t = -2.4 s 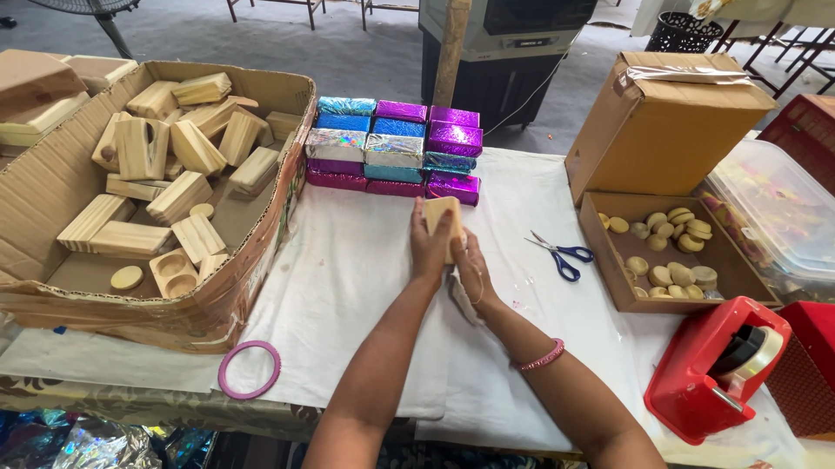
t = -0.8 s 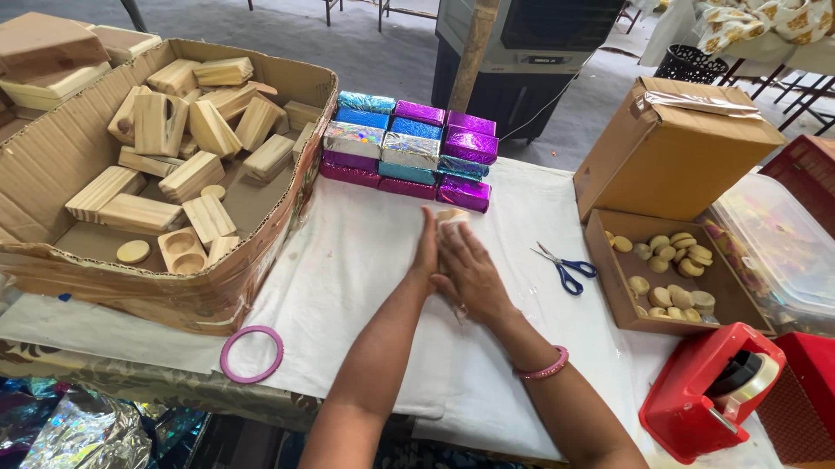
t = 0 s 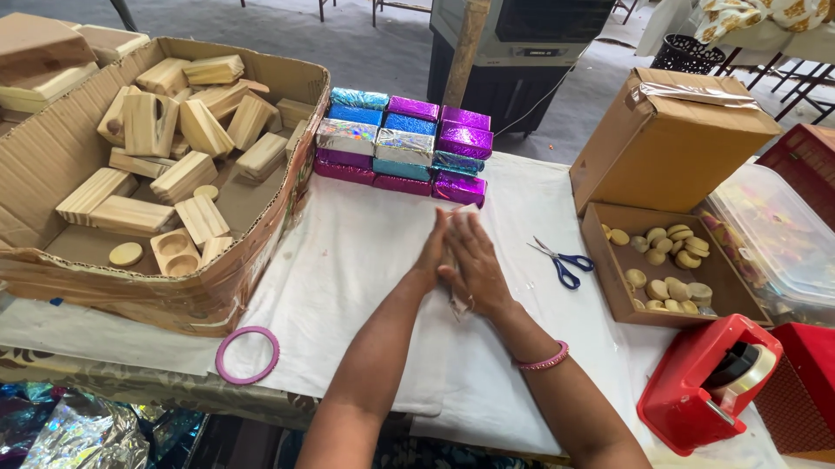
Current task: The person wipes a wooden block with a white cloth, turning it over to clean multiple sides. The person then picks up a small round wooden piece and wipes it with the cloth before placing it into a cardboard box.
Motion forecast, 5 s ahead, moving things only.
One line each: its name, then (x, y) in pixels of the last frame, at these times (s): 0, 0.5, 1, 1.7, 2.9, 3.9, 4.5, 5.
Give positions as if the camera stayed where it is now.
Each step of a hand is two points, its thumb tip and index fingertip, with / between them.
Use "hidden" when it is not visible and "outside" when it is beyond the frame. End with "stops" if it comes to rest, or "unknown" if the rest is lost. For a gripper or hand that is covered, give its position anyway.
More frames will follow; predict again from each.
rectangular wooden block: (445, 232) (445, 239) (439, 237) (465, 247) (484, 241) (471, 236) (473, 246) (433, 215)
white wiping cloth: (461, 267) (469, 293) (461, 296) (486, 276) (496, 275) (478, 286) (479, 296) (449, 254)
left hand: (439, 209)/(468, 205) (414, 205)/(449, 203) (447, 215)/(446, 204) (479, 253)/(481, 223) (494, 260)/(481, 235) (471, 223)/(476, 209) (474, 232)/(481, 216) (419, 211)/(434, 203)
right hand: (444, 263)/(453, 223) (452, 260)/(465, 276) (437, 272)/(455, 220) (486, 232)/(489, 213) (522, 219)/(487, 223) (488, 235)/(512, 205) (485, 236)/(510, 202) (443, 271)/(429, 248)

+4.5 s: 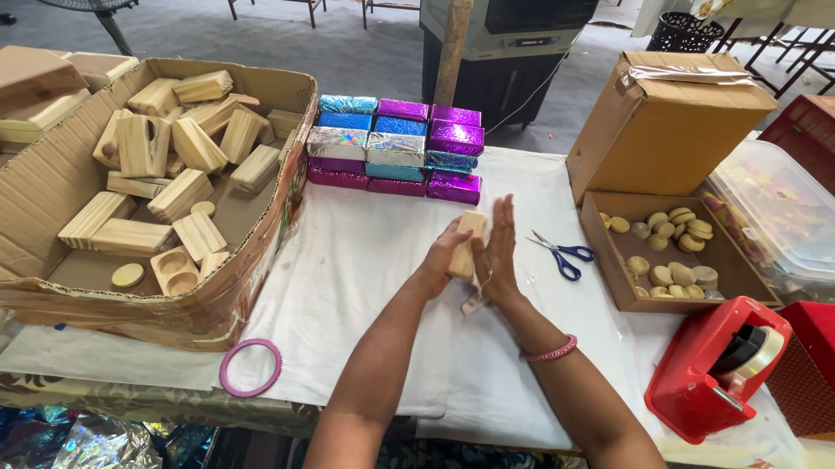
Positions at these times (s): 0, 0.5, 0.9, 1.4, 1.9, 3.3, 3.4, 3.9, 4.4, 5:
rectangular wooden block: (467, 245) (426, 216) (438, 225) (447, 233) (419, 217) (456, 242) (447, 241) (440, 234) (432, 228) (455, 237)
white wiping cloth: (475, 294) (442, 254) (456, 268) (459, 279) (450, 279) (484, 251) (476, 256) (480, 253) (483, 283) (481, 275)
left hand: (467, 230)/(474, 213) (412, 213)/(427, 204) (424, 217)/(428, 200) (444, 216)/(456, 204) (404, 208)/(413, 201) (441, 212)/(478, 218) (432, 210)/(468, 211) (441, 215)/(470, 220) (389, 209)/(442, 207) (459, 220)/(474, 213)
right hand: (476, 235)/(500, 199) (437, 272)/(421, 250) (446, 262)/(441, 241) (452, 250)/(470, 206) (445, 273)/(435, 250) (451, 248)/(474, 207) (442, 258)/(461, 214) (443, 257)/(454, 221) (435, 283)/(444, 286) (453, 255)/(469, 208)

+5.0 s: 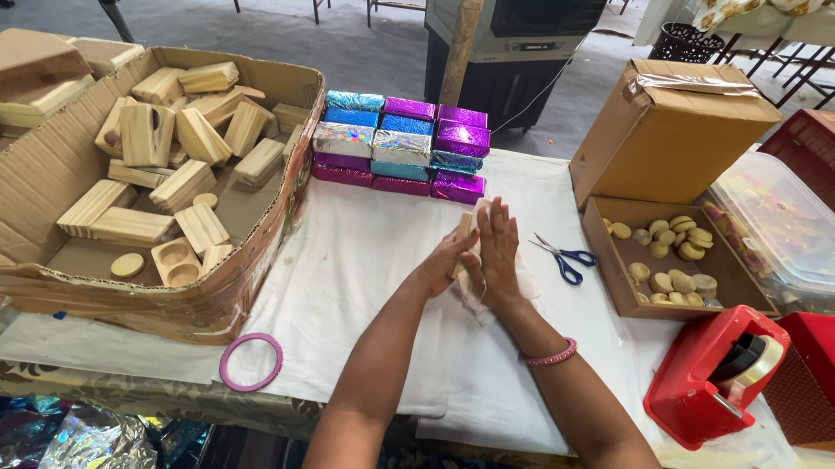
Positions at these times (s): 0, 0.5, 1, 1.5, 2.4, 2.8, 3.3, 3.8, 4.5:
rectangular wooden block: (462, 238) (422, 224) (455, 237) (461, 265) (421, 224) (465, 249) (456, 223) (483, 269) (473, 272)
white wiping cloth: (488, 276) (476, 294) (473, 280) (482, 275) (463, 272) (477, 275) (475, 281) (512, 257) (495, 267)
left hand: (468, 221)/(481, 215) (423, 211)/(418, 201) (459, 227)/(460, 209) (474, 247)/(469, 219) (403, 209)/(425, 205) (466, 228)/(471, 210) (443, 215)/(430, 194) (493, 274)/(495, 243) (482, 245)/(484, 232)
right hand: (461, 256)/(478, 210) (462, 282)/(441, 268) (483, 235)/(498, 204) (483, 231)/(475, 222) (435, 276)/(431, 247) (477, 235)/(491, 206) (469, 236)/(469, 225) (539, 220)/(523, 217) (498, 227)/(490, 228)

